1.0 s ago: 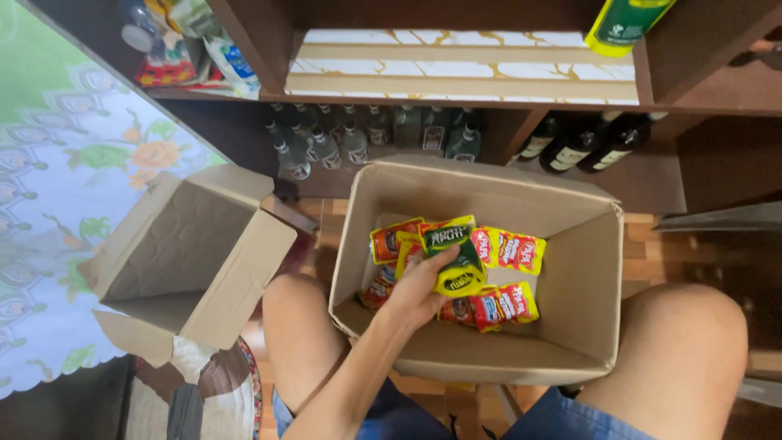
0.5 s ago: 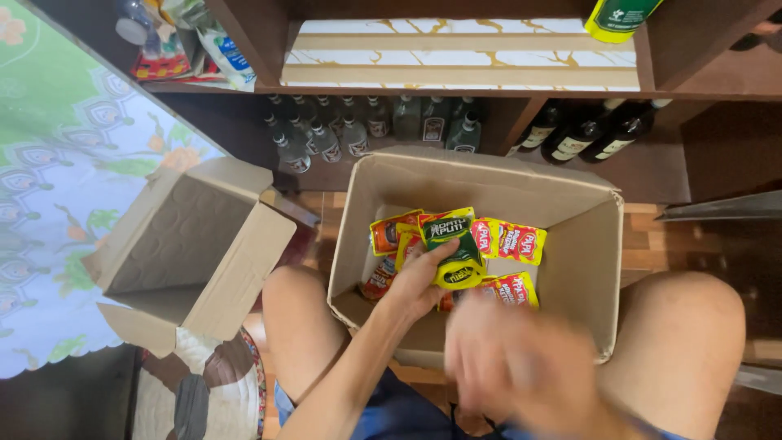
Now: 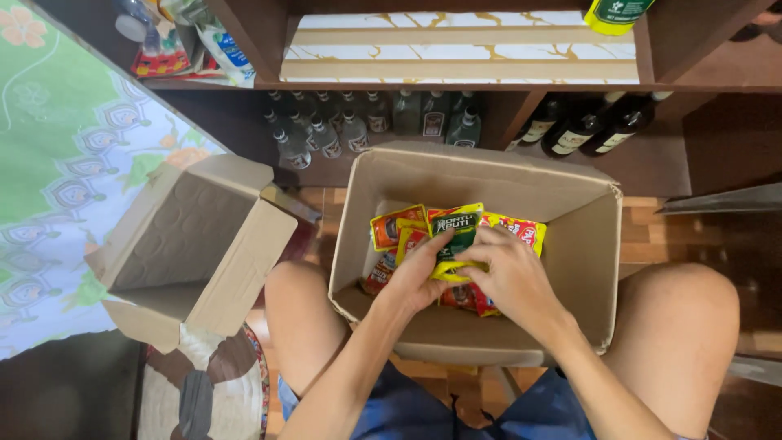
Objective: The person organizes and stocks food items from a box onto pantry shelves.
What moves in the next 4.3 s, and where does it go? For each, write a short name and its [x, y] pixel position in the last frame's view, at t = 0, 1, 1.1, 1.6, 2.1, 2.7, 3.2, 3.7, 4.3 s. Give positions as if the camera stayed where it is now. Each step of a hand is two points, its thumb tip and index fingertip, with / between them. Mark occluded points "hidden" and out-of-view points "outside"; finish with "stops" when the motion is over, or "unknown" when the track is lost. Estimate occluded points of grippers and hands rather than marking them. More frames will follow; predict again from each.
green and yellow Datu Puti pouch: [455, 241] [445, 234] [448, 236] [444, 228] [448, 230] [453, 246] [451, 243] [452, 244] [459, 238]
left hand: [447, 232]/[463, 231] [441, 220]/[450, 220] [443, 222]/[446, 219] [444, 221]/[443, 211] [446, 222]/[437, 210] [460, 225]/[460, 212] stops
right hand: [463, 273]/[462, 258] [458, 266]/[452, 251] [466, 267]/[455, 257] [457, 271]/[447, 259] [443, 294]/[449, 225] [448, 286]/[445, 272] [444, 281]/[441, 266] [440, 280]/[440, 260] [449, 270]/[445, 257]

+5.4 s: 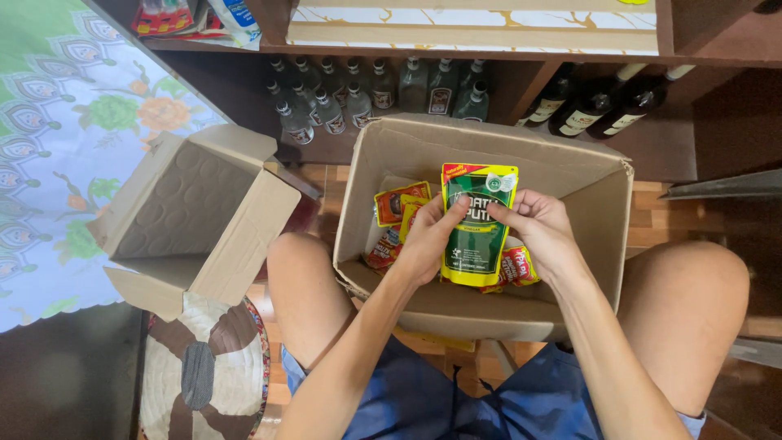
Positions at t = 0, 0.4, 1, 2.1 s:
green and yellow Datu Puti pouch: [475, 225] [474, 224] [469, 214] [452, 219]
left hand: [465, 200]/[475, 197] [462, 198]/[474, 200] [458, 193]/[465, 181] [449, 206]/[455, 200]
right hand: [492, 208]/[491, 203] [492, 207]/[492, 206] [460, 238]/[462, 207] [459, 243]/[450, 233]

